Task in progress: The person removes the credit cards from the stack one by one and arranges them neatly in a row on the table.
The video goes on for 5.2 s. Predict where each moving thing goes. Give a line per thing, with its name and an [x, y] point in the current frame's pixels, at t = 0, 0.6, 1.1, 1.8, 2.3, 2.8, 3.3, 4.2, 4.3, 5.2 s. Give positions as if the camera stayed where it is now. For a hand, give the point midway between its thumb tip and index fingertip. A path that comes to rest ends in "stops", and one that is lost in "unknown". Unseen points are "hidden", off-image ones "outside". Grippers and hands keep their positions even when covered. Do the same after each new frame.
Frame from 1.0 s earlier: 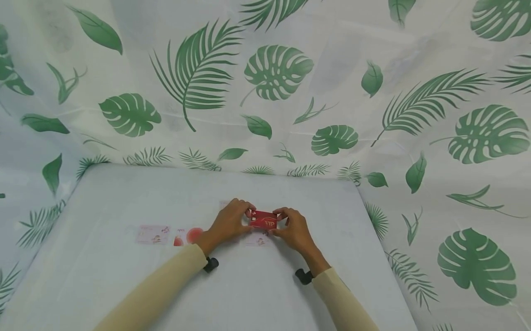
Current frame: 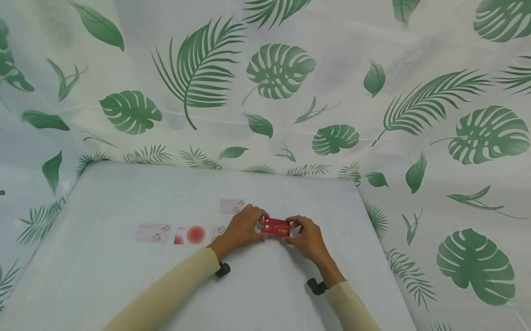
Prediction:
red VIP card: [276, 227] [283, 233] [286, 237] stops
left hand: [277, 226] [283, 231] [286, 235] [287, 235] [282, 229] [265, 219] [251, 213] [235, 206] stops
right hand: [293, 228] [300, 232] [303, 235] [302, 236] [295, 226] [282, 218] [269, 213] [252, 207] stops

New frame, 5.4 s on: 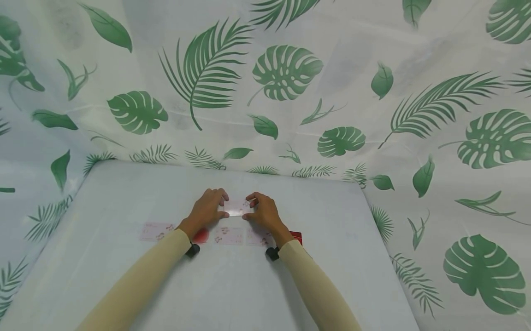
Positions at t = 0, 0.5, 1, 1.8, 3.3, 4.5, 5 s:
pale pink floral card: [237, 208] [238, 207] [240, 207] [247, 207] [262, 213] [274, 220] [281, 223]
left hand: [238, 206] [239, 207] [241, 206] [248, 207] [263, 211] [273, 217] [280, 220]
right hand: [254, 207] [254, 207] [256, 207] [263, 208] [278, 213] [290, 218] [297, 222]

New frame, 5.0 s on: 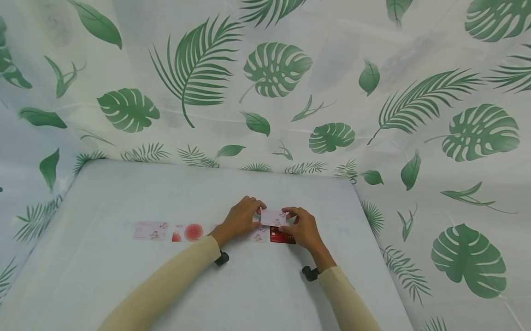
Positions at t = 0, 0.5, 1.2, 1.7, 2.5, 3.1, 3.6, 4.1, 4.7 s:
pale pink floral card: [274, 218] [281, 221] [289, 227] [293, 229] [299, 231] [303, 233] [309, 235] stops
left hand: [273, 216] [280, 219] [288, 224] [293, 226] [298, 229] [302, 231] [308, 233] stops
right hand: [290, 217] [297, 221] [306, 226] [310, 229] [316, 231] [320, 233] [327, 235] stops

